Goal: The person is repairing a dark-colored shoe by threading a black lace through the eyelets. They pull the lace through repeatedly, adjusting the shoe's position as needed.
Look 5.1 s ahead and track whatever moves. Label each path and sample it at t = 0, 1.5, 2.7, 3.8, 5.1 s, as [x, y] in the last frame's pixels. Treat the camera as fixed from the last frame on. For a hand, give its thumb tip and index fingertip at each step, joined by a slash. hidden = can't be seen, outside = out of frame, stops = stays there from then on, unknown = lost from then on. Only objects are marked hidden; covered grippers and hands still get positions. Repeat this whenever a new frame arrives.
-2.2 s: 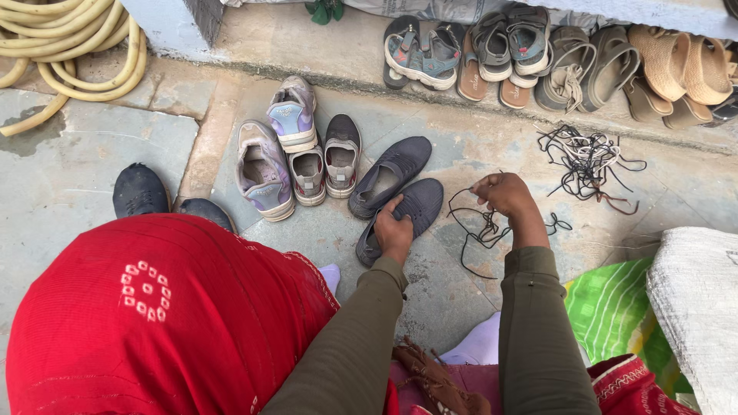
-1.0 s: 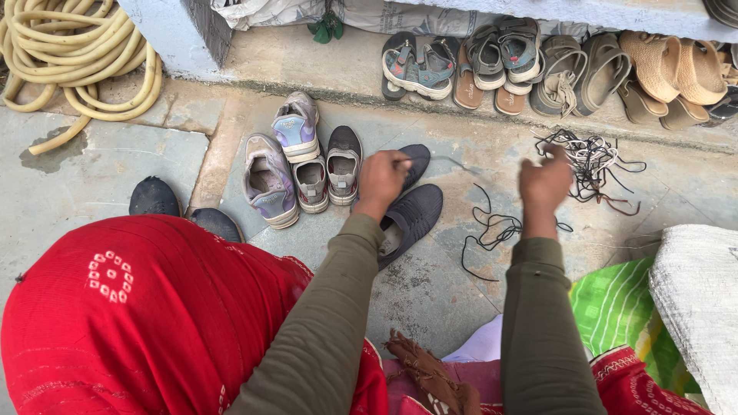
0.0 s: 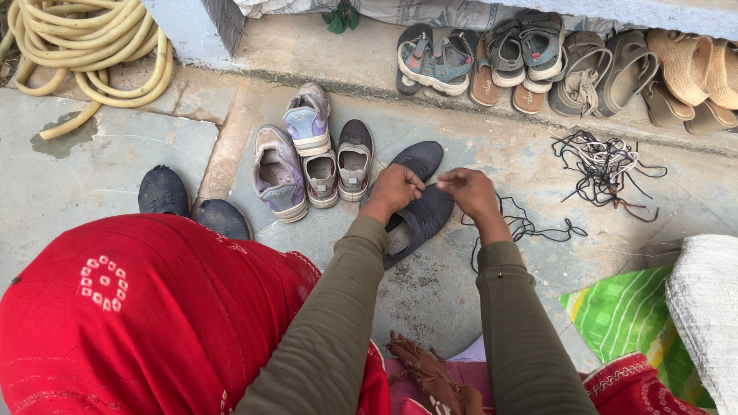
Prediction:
black shoelace: [431, 184] [473, 200] stops
left hand: [413, 189]/[420, 187] [415, 208]/[411, 207] stops
right hand: [440, 187]/[443, 181] [429, 196]/[426, 194] [422, 199]/[422, 196] stops

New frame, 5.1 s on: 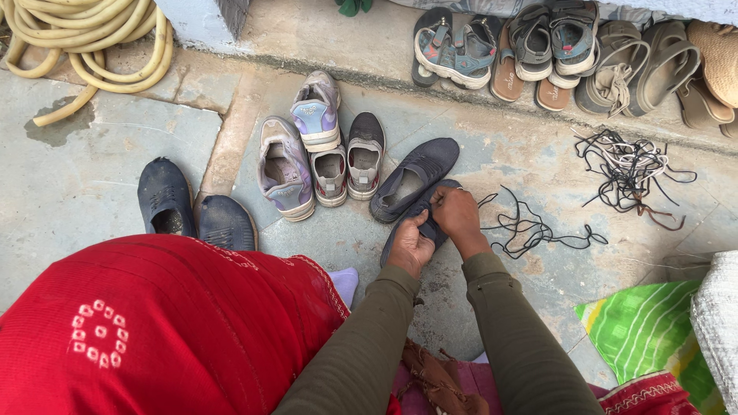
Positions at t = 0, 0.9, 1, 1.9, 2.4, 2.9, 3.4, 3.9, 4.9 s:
dark navy knit shoe: [426, 224] [424, 223] [424, 222] [417, 231] [417, 226] [430, 217] [422, 226] [431, 216] [449, 224]
black shoelace: [485, 202] [483, 200] [483, 201] [478, 197] [499, 216] [494, 158] [487, 214] [436, 133] [504, 138]
left hand: [424, 210]/[428, 207] [411, 207]/[421, 205] [409, 207]/[422, 205] [430, 214]/[423, 226] [428, 211]/[428, 214] [422, 208]/[421, 215] [426, 210]/[417, 224] [422, 208]/[418, 222] [507, 143]/[504, 144]
right hand: [436, 203]/[434, 201] [435, 203]/[436, 202] [433, 203]/[436, 202] [431, 202]/[430, 201] [407, 140]/[404, 144] [527, 125]/[533, 112] [421, 185]/[426, 190] [439, 104]/[442, 109] [524, 126]/[521, 128]

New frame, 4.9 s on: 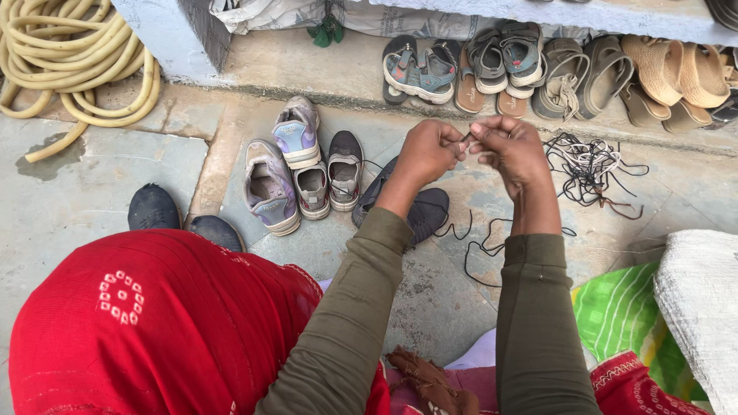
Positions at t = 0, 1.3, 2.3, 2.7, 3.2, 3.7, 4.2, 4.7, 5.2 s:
black shoelace: [464, 141] [477, 148] [482, 143] [483, 129] [512, 127] [499, 133] [506, 145] [506, 174] [506, 162]
left hand: [465, 144]/[464, 145] [421, 80]/[419, 86] [457, 234]/[437, 210] [417, 217]/[413, 202] [415, 204]/[413, 205] [459, 103]/[467, 94] [416, 201]/[416, 200] [423, 188]/[424, 181] [461, 80]/[467, 53]
right hand: [480, 129]/[478, 131] [535, 85]/[528, 81] [539, 75]/[530, 58] [544, 76]/[540, 59] [625, 60]/[634, 47] [600, 45]/[593, 23] [584, 75]/[602, 41] [584, 67]/[592, 70] [586, 58]/[590, 60]

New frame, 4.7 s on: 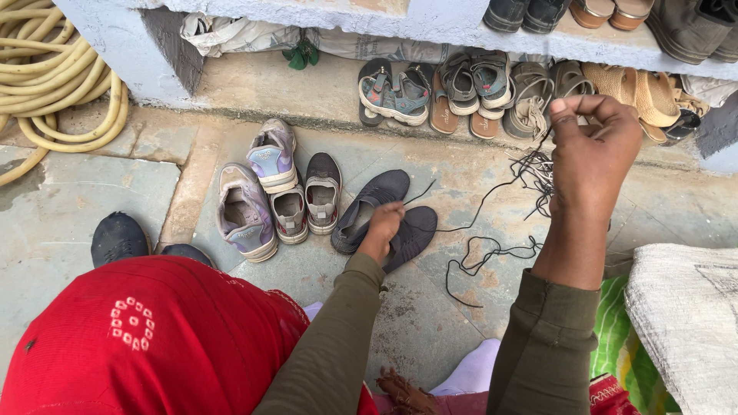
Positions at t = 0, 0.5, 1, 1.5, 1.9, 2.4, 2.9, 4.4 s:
dark navy knit shoe: [407, 237] [407, 237] [407, 237] [407, 237] [407, 237] [407, 237] [404, 235] [407, 258]
black shoelace: [484, 198] [483, 190] [471, 177] [495, 95] [451, 162] [463, 162] [470, 148] [479, 140]
left hand: [404, 210]/[405, 201] [437, 111]/[442, 85] [461, 66]/[468, 29] [491, 70]/outside [449, 72]/outside [452, 167]/[450, 132] [392, 218]/[393, 217] [505, 36]/[517, 31]
right hand: [552, 102]/[560, 105] [553, 96]/[557, 97] [520, 98]/[523, 91] [478, 110]/[479, 72] [465, 107]/[469, 79] [551, 58]/[551, 59] [555, 61]/[552, 62] [554, 68]/[546, 49]

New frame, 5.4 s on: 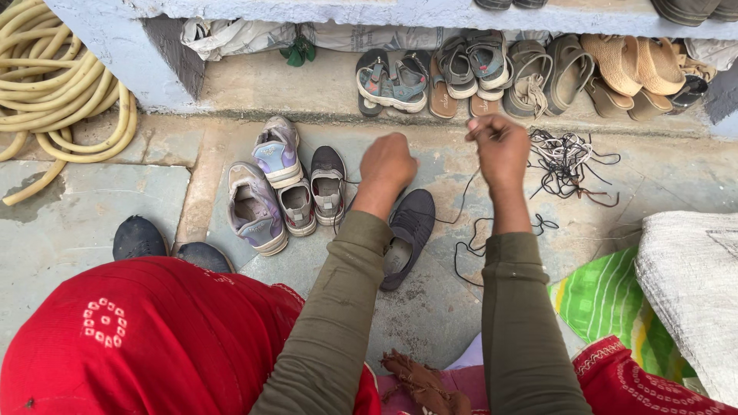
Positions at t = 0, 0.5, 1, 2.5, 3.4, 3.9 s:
black shoelace: [466, 193] [431, 214] [427, 219] [416, 222] [418, 229] [422, 231]
left hand: [414, 162]/[401, 154] [422, 244]/[406, 246] [418, 229]/[403, 233] [419, 235]/[414, 230] stops
right hand: [472, 124]/[471, 124] [427, 216]/[428, 212] [429, 219]/[428, 216] [424, 222]/[421, 218] [427, 226]/[429, 229] [430, 228]/[432, 231]

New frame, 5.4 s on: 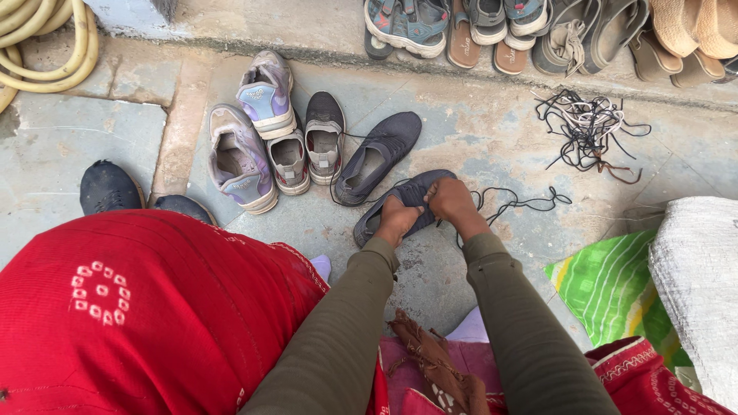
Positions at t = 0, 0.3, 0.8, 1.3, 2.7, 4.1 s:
dark navy knit shoe: [405, 204] [404, 204] [404, 205] [404, 206] [404, 208] [398, 188]
black shoelace: [423, 201] [427, 207] [425, 201] [423, 201] [425, 200] [457, 174]
left hand: [423, 208]/[417, 202] [424, 207]/[409, 203] [428, 216]/[412, 205] [426, 216]/[411, 204] [425, 212]/[412, 203] [410, 184]/[398, 179]
right hand: [426, 199]/[432, 203] [431, 199]/[430, 202] [430, 198]/[435, 205] [439, 202]/[440, 207] [436, 204]/[433, 205] [497, 164]/[495, 162]

